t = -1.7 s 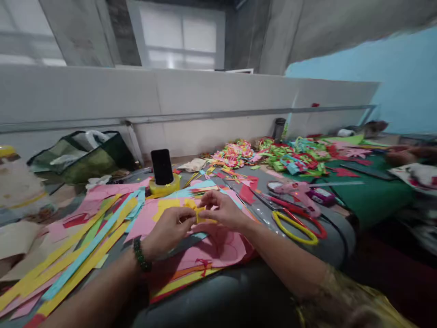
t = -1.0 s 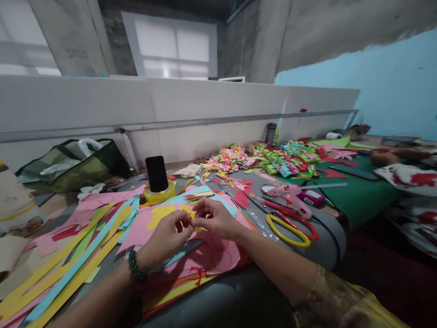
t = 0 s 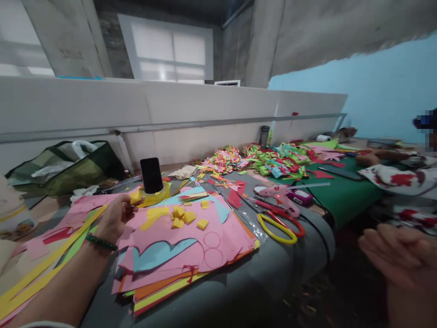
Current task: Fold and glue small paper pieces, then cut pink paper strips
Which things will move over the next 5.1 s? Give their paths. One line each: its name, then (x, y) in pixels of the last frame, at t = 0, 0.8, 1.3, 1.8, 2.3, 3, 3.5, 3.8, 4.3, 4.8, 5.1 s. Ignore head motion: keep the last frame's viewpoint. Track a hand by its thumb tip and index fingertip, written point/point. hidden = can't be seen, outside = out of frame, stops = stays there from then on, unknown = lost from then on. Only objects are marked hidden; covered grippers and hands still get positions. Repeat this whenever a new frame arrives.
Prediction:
pink hot glue gun: (279, 194) (279, 194) (279, 194) (279, 194) (279, 194) (279, 194) (279, 194) (279, 194) (279, 194) (260, 202) (242, 210)
small yellow paper strip: (157, 212) (157, 212) (157, 212) (157, 212) (157, 212) (161, 214) (160, 211) (174, 222) (180, 235) (177, 232) (175, 239)
left hand: (134, 200)/(136, 200) (183, 221)/(180, 214) unknown
right hand: (403, 221)/(393, 252) (290, 226)/(288, 238) (254, 208)/(260, 222) (185, 200)/(185, 198) (192, 194)/(191, 196) (191, 195)/(190, 197) (188, 195)/(186, 198) (177, 210)/(181, 213) (280, 200)/(290, 204) unknown

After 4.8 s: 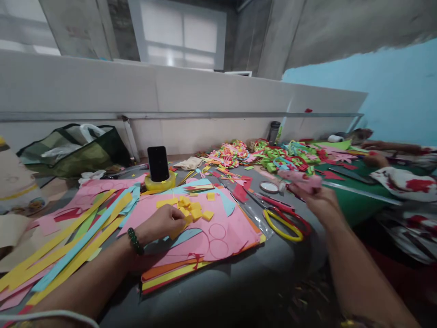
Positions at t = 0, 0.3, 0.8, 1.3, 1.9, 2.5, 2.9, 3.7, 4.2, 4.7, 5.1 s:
pink hot glue gun: (271, 197) (253, 204) (206, 215) (207, 215) (235, 202) (291, 188) stops
small yellow paper strip: (185, 220) (182, 227) (177, 229) (178, 229) (180, 228) (175, 206) (179, 203) (182, 198) (187, 200) stops
left hand: (189, 225)/(182, 232) (186, 229)/(182, 221) (188, 227)/(182, 217) (188, 227)/(181, 218) (186, 228)/(184, 221) (177, 202)/(174, 199) (177, 202)/(174, 198) (182, 198)/(180, 199) (188, 202)/(187, 205) (191, 204)/(189, 207) (193, 207)/(192, 209)

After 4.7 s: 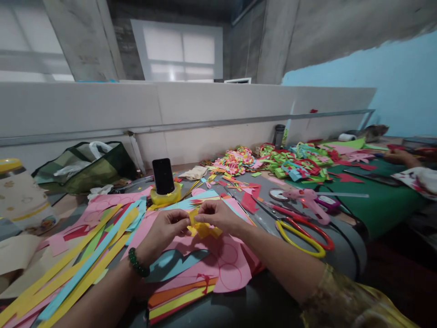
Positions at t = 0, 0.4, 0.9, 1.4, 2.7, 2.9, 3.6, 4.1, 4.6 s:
left hand: (197, 220)/(195, 223) (199, 223)/(198, 225) (197, 223)/(196, 225) (195, 221)/(195, 222) (190, 209)/(187, 212) (196, 211)/(193, 205) (197, 204)/(197, 210) unknown
right hand: (193, 218)/(201, 217) (196, 218)/(199, 207) (197, 216)/(199, 207) (197, 214)/(200, 206) (287, 160)/(276, 168) (246, 143)/(236, 153) outside/(434, 183) unknown

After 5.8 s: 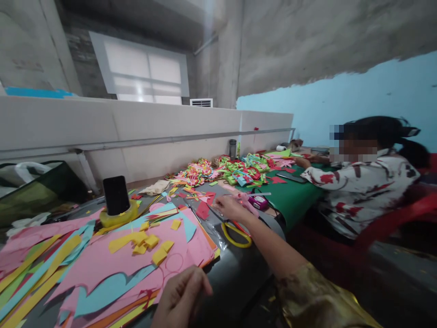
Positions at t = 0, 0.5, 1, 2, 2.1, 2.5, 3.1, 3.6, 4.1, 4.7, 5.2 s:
left hand: (202, 265)/(206, 294) (210, 281)/(213, 313) (136, 220)/(139, 221) (154, 196)/(154, 197) (146, 185)/(150, 187) (144, 190)/(151, 183) (161, 201)/(164, 199) (159, 198)/(160, 183) (145, 190)/(147, 190) (112, 178)/(120, 177) (133, 189)/(138, 192)
right hand: (212, 208)/(213, 207) (206, 247)/(186, 249) (156, 204)/(156, 214) (146, 190)/(141, 189) (146, 192)/(142, 176) (151, 191)/(151, 192) (152, 190)/(147, 185) (152, 187)/(148, 184) (153, 197)/(147, 186) (158, 182)/(162, 170) (118, 184)/(120, 196)

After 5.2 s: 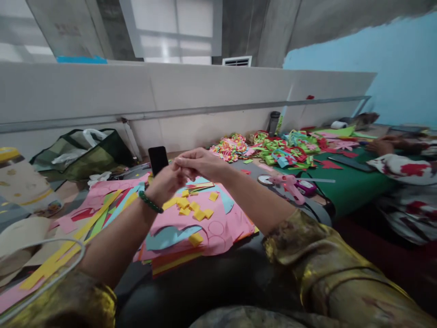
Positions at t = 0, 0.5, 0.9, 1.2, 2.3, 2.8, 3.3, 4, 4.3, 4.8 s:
folded yellow paper loop: (196, 239) (196, 239) (196, 239) (196, 239) (196, 239) (196, 238) (202, 236) (203, 212) (197, 206) hidden
left hand: (183, 163)/(188, 167) (194, 162)/(200, 163) (213, 185)/(212, 163) (210, 182)/(218, 171) (195, 170)/(228, 194) (203, 242)/(192, 230) (205, 245)/(201, 230) (178, 193)/(178, 188) (171, 204)/(169, 207) (168, 205)/(168, 205)
right hand: (177, 158)/(177, 169) (196, 170)/(186, 166) (207, 172)/(212, 181) (213, 173)/(204, 183) (231, 184)/(225, 184) unknown

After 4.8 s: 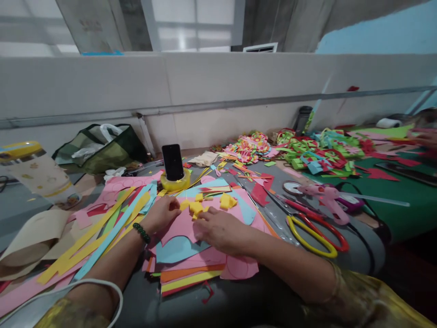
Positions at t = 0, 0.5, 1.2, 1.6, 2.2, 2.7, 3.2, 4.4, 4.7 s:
pink hot glue gun: (325, 195) (325, 195) (325, 195) (325, 195) (325, 195) (346, 188) hidden (274, 211) (332, 191)
small yellow paper strip: (183, 206) (183, 206) (179, 207) (200, 219) (216, 230) (215, 231) (214, 231) (212, 231) (209, 223)
left hand: (180, 210)/(180, 209) (178, 211)/(177, 205) (178, 211)/(175, 212) (206, 223)/(201, 231) (213, 233)/(210, 244) (212, 234)/(216, 240) (208, 232)/(214, 237) (208, 231)/(213, 228) (208, 223)/(205, 225)
right hand: (197, 236)/(199, 235) (205, 212)/(202, 212) (211, 204)/(208, 208) (207, 215)/(202, 203) (329, 206)/(347, 213) (336, 193)/(340, 202) unknown

